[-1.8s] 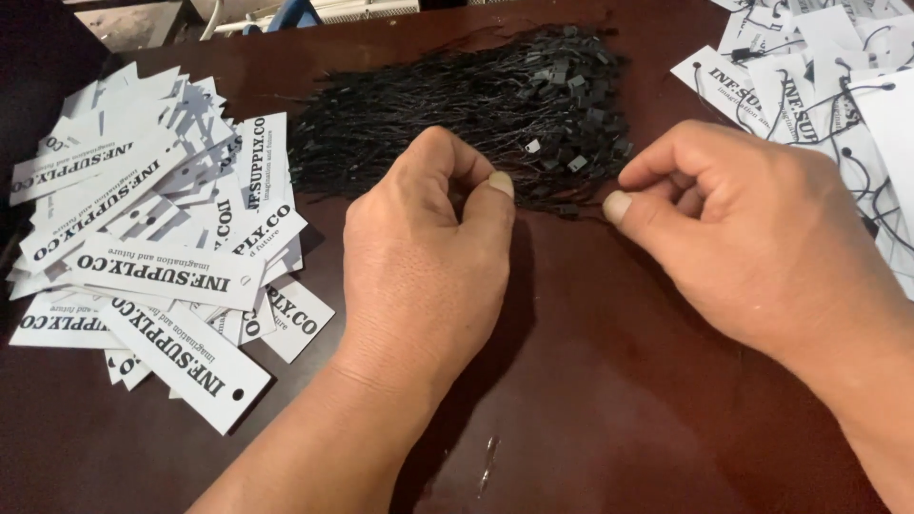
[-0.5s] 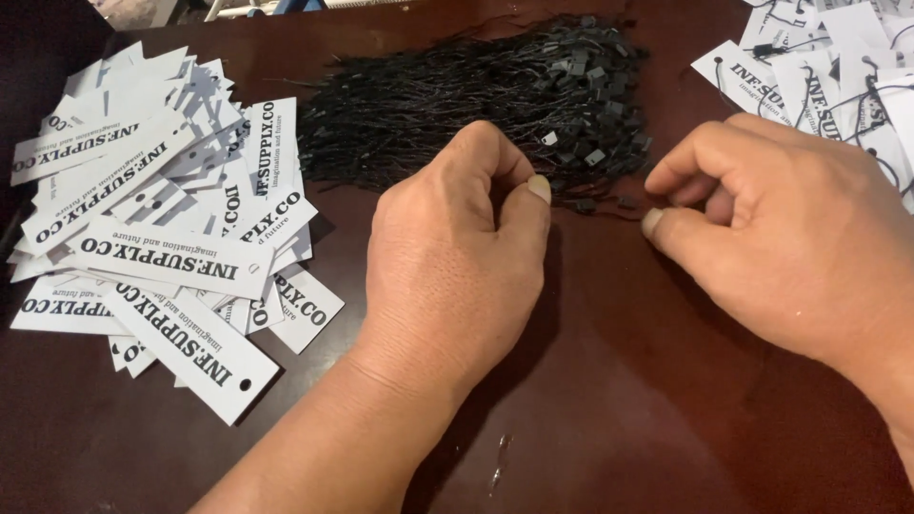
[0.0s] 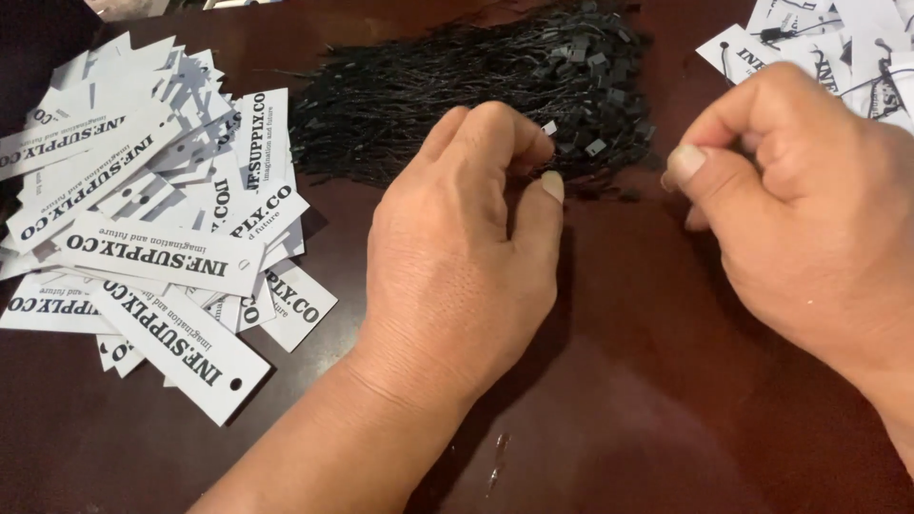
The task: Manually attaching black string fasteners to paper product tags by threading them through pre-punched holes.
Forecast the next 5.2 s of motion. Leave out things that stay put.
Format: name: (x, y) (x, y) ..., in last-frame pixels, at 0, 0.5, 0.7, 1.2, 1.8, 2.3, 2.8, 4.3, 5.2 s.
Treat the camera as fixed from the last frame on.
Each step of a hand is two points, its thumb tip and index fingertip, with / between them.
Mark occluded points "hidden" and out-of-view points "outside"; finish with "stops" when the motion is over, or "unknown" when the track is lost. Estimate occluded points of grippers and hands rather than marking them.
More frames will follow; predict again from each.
black string fastener: (657, 176) (594, 206) (612, 187) (735, 265) (628, 224) (667, 180) (739, 245) (625, 199) (613, 196)
left hand: (538, 185)/(535, 170) (587, 229)/(603, 154) (582, 208)/(579, 208) (508, 180)/(521, 172) (554, 219)/(559, 67) (583, 197)/(579, 159) (566, 180)/(571, 193) (529, 166)/(549, 150) (599, 214)/(619, 184)
right hand: (686, 154)/(694, 157) (615, 203)/(613, 185) (641, 167)/(636, 155) (800, 82)/(790, 56) (640, 165)/(639, 155) (696, 124)/(715, 105) (760, 101)/(772, 66) (638, 201)/(641, 204) (628, 191)/(625, 188)

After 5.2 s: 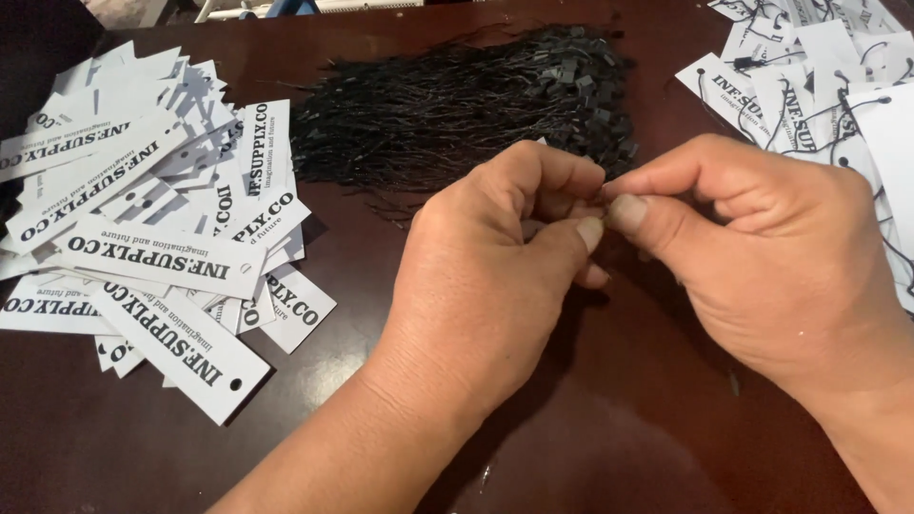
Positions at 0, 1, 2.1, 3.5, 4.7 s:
white printed paper tag: (94, 183) (94, 183) (94, 183) (161, 168) (88, 172)
black string fastener: (604, 208) (604, 208) (606, 235) (641, 293) (644, 296)
left hand: (591, 225)/(610, 198) (614, 216)/(587, 220) (585, 227)/(618, 177) (115, 172)/(68, 167) (56, 131)/(51, 162)
right hand: (618, 204)/(615, 201) (593, 235)/(615, 242) (595, 251)/(608, 247) (623, 216)/(625, 226) (622, 217)/(621, 225)

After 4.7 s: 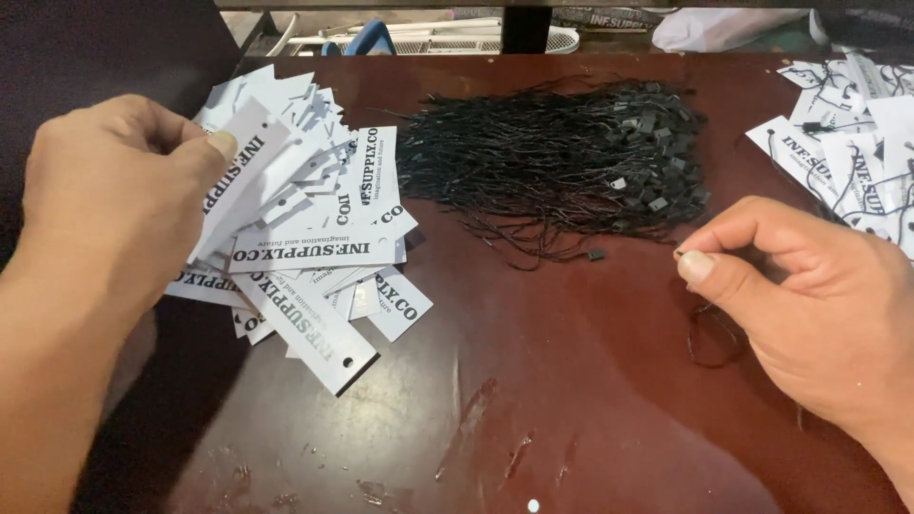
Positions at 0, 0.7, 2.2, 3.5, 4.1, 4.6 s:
white printed paper tag: (233, 174) (413, 215) (678, 292) (133, 314) (152, 344) (152, 344)
white printed paper tag: hidden hidden (236, 203) (236, 203) (236, 203) (282, 166)
black string fastener: (707, 328) (701, 330) (694, 293) (704, 330) stops
left hand: (222, 140)/(212, 164) (412, 191)/(408, 177) (646, 335)/(693, 248) (95, 313)/(109, 295) (268, 207)/(234, 164) (293, 190)/(257, 184)

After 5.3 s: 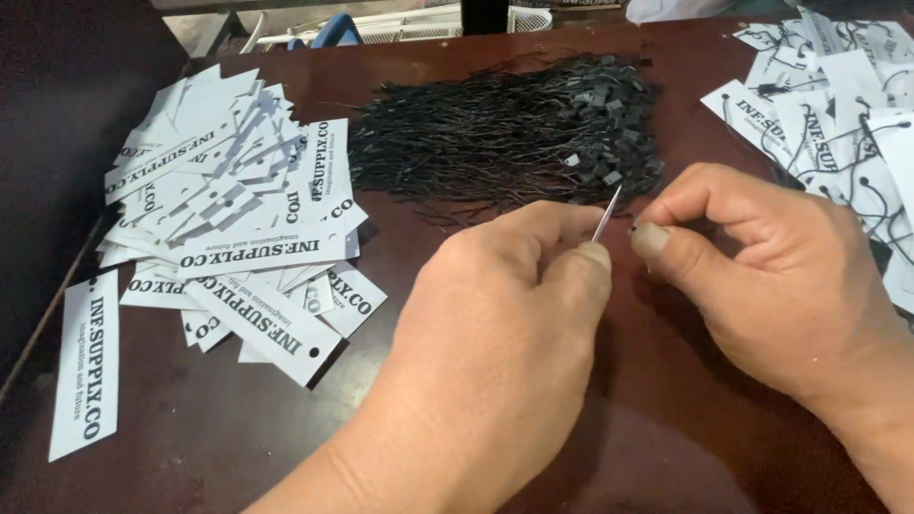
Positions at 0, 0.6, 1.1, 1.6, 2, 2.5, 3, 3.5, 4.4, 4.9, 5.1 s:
white printed paper tag: (607, 218) (635, 220) (644, 248) (632, 345) (710, 358) (641, 343) (639, 244) (638, 241) (651, 359) (651, 303) (631, 265)
black string fastener: (640, 250) (655, 242) (662, 250) (642, 226) hidden hidden hidden hidden (640, 228) (598, 214) (593, 192)
left hand: (581, 250)/(620, 255) (616, 254)/(668, 224) (629, 283)/(671, 215) (627, 251)/(639, 260) (635, 247)/(614, 253) (634, 240)/(612, 254) (659, 249)/(626, 273) (660, 247)/(650, 252) (628, 237)/(617, 268) (574, 201)/(571, 236) (557, 184)/(567, 219)
right hand: (642, 232)/(648, 244) (661, 210)/(667, 223) (667, 215)/(660, 233) (632, 241)/(637, 252) (667, 250)/(630, 255) (647, 268)/(632, 264) (648, 237)/(640, 230) (657, 230)/(645, 234) (638, 242)/(638, 254) (637, 263)/(610, 224) (646, 231)/(629, 201)

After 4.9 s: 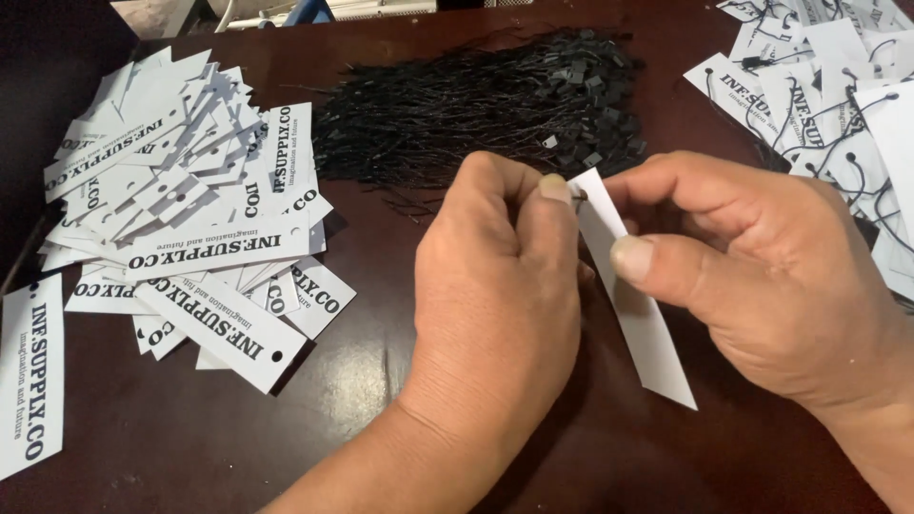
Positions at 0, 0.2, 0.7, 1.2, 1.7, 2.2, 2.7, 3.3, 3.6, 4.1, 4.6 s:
white printed paper tag: (634, 293) (613, 253) (658, 175) (639, 170) (671, 128) (890, 130) outside outside outside outside (896, 156)
black string fastener: (577, 198) (570, 175) (635, 115) (621, 133) (649, 107) (900, 83) outside outside outside (880, 165) (878, 160)
left hand: (550, 186)/(548, 223) (532, 168)/(543, 205) (584, 120)/(586, 155) (587, 147)/(581, 176) (616, 172)/(596, 193) (682, 214)/(646, 249) (678, 227)/(648, 263) (661, 246)/(634, 267) (640, 251)/(623, 266) (636, 271)/(606, 286) (635, 278)/(601, 287)
right hand: (619, 250)/(590, 209) (628, 215)/(610, 184) (645, 178)/(658, 109) (644, 199)/(679, 83) (663, 206)/(653, 172) (819, 216)/(858, 122) (913, 184)/outside (885, 197)/outside (886, 202)/outside outside (878, 225)/outside

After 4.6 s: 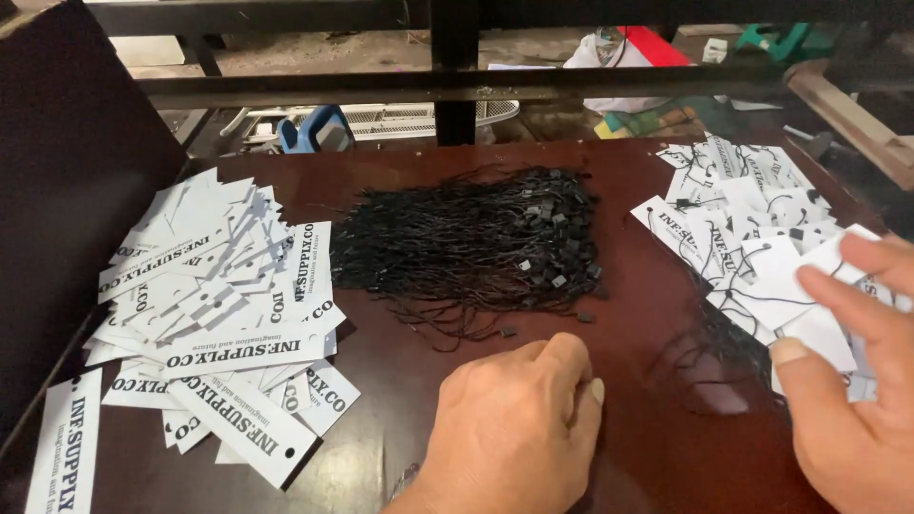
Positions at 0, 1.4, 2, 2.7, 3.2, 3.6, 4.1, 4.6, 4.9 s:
black string fastener: hidden (477, 340) (478, 335) (528, 333) (562, 349) (571, 351) (572, 326) (543, 361) (545, 355)
left hand: (590, 385)/(563, 391) (432, 344)/(429, 351) (446, 352)/(438, 359) (448, 352)/(438, 361) (545, 368)/(532, 352) (544, 351)/(535, 371) (506, 325)/(502, 351) (514, 341)/(519, 356) (523, 343)/(523, 364)
right hand: (770, 349)/(783, 278) (611, 340)/(592, 311) (532, 417)/(508, 316) (580, 359)/(567, 336) (574, 351)/(586, 360) (597, 343)/(601, 351) (643, 315)/(616, 314) (575, 350)/(558, 296) (551, 358)/(543, 352)

